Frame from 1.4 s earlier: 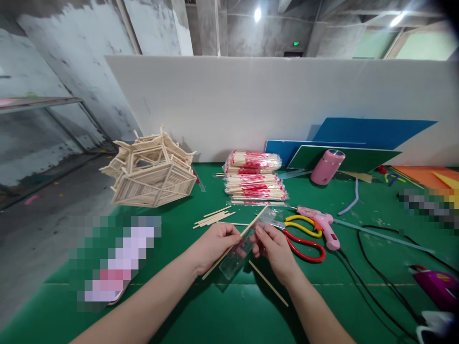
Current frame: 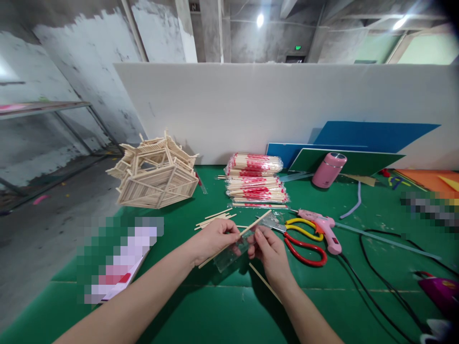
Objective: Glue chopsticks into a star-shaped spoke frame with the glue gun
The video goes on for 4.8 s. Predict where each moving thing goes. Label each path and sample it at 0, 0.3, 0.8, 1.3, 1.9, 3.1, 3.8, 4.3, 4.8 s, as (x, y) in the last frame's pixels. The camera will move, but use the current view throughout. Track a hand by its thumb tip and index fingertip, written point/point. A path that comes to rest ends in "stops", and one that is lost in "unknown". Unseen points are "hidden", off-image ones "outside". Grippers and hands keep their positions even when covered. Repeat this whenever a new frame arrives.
long wooden chopstick: (235, 239) (235, 239) (234, 240) (235, 240) (235, 240) (230, 239) (202, 238) (205, 256) (213, 255)
clear plastic ruler: (242, 245) (242, 245) (242, 245) (243, 246) (244, 245) (243, 247) (283, 226) (288, 203) (351, 226)
left hand: (247, 237)/(242, 241) (247, 237)/(241, 242) (246, 238)/(240, 243) (247, 237)/(242, 243) (246, 239)/(243, 243) (242, 234)/(237, 237) (211, 236)/(209, 238) (213, 247)/(211, 252) (221, 243)/(219, 247)
right hand: (257, 231)/(252, 232) (257, 231)/(252, 232) (258, 230)/(252, 231) (259, 231)/(252, 231) (258, 230)/(253, 230) (258, 230)/(252, 229) (284, 211)/(283, 204) (280, 196)/(279, 193) (347, 211)/(347, 211)

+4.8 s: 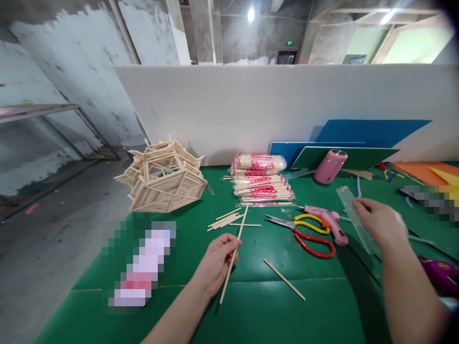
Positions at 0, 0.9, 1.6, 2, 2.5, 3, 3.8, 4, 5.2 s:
long wooden chopstick: (235, 253) hidden (251, 265) (255, 271) (236, 263) (249, 259) (242, 246) (240, 243) (252, 247)
clear plastic ruler: (356, 219) (365, 253) stops
left hand: (241, 242)/(239, 246) (252, 261)/(253, 267) (249, 269)/(250, 278) (253, 272)/(251, 283) (244, 257)/(245, 266) (254, 250)/(255, 253) (248, 240)/(248, 246) (247, 239)/(247, 246) (255, 238)/(257, 246)
right hand: (353, 205)/(352, 205) (261, 263)/(252, 256) (263, 271)/(254, 270) (264, 268)/(258, 278) (299, 229)/(297, 240) (263, 246)/(255, 243) (291, 266)/(290, 270) (298, 257)/(296, 254) (286, 227)/(284, 234)

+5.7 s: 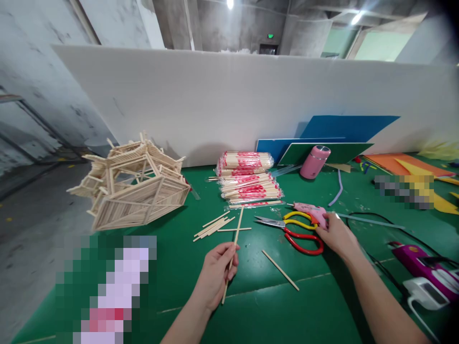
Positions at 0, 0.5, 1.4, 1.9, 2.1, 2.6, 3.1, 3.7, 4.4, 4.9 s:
pink glue gun: (318, 216) (295, 230) (278, 247) stops
right hand: (319, 226)/(321, 218) (303, 246)/(296, 241) (280, 265)/(277, 257) (278, 273)/(276, 262) (278, 274)/(275, 255) (279, 271)/(275, 254) (279, 270)/(274, 253) (279, 268)/(274, 254) stops

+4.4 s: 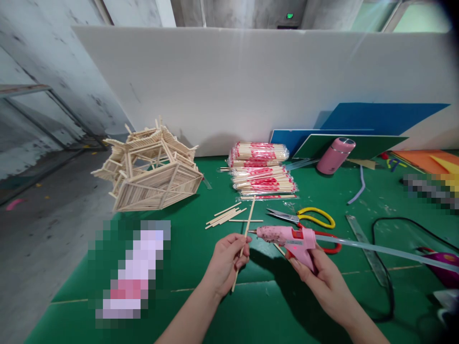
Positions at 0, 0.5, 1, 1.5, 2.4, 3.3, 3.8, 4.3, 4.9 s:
long wooden chopstick: (244, 245) (244, 245) (244, 246) (245, 246) (246, 246) (251, 246) (252, 247) stops
pink glue gun: (294, 242) (294, 242) (294, 242) (295, 241) (331, 212) (334, 213) stops
left hand: (248, 237)/(249, 241) (248, 237)/(249, 242) (249, 237)/(250, 242) (249, 238)/(251, 243) (251, 238)/(251, 245) (257, 243)/(256, 249) (258, 244)/(258, 250) stops
right hand: (295, 262)/(288, 247) (295, 262)/(290, 250) (295, 263)/(289, 250) (296, 261)/(290, 248) (338, 220)/(345, 212) (280, 254)/(277, 254) (276, 254)/(271, 254) stops

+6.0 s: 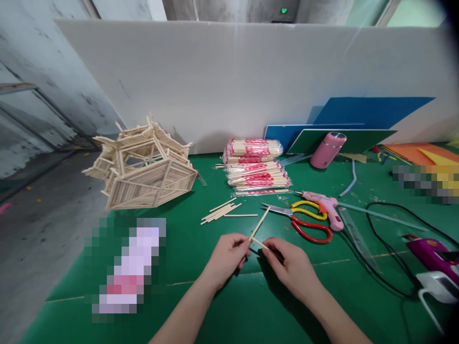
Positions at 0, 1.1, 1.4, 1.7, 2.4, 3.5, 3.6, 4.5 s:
medium wooden chopstick: (273, 252) (271, 252) (269, 253) (269, 252) (266, 260) (257, 274) stops
left hand: (254, 240)/(256, 248) (248, 246)/(250, 250) (249, 244)/(249, 253) (249, 244)/(248, 253) (249, 243)/(249, 250) stops
right hand: (268, 251)/(262, 250) (265, 250)/(262, 246) (266, 248)/(262, 250) (265, 247)/(262, 250) (265, 255)/(264, 257) (263, 253)/(267, 261) (258, 260)/(265, 269) (259, 256)/(262, 266)

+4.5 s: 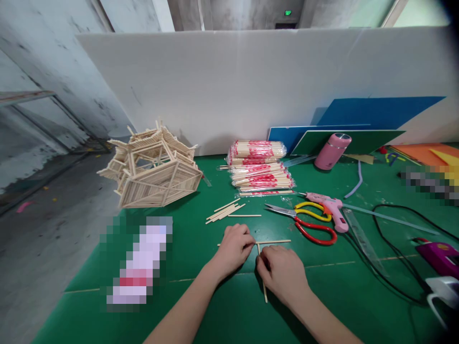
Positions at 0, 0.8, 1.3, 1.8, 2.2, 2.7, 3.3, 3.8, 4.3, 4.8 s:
short wooden chopstick piece: (245, 216) (245, 216) (245, 216) (245, 216) (245, 216) (245, 216) (245, 216) (245, 216) (249, 220) (264, 207)
right hand: (262, 256)/(265, 265) (262, 256)/(265, 265) (263, 256)/(265, 265) (263, 255)/(265, 264) (263, 256)/(265, 265) (263, 255)/(266, 264) (265, 251)/(270, 263) (256, 217)/(248, 213) (258, 218)/(254, 219) (268, 211)/(263, 213)

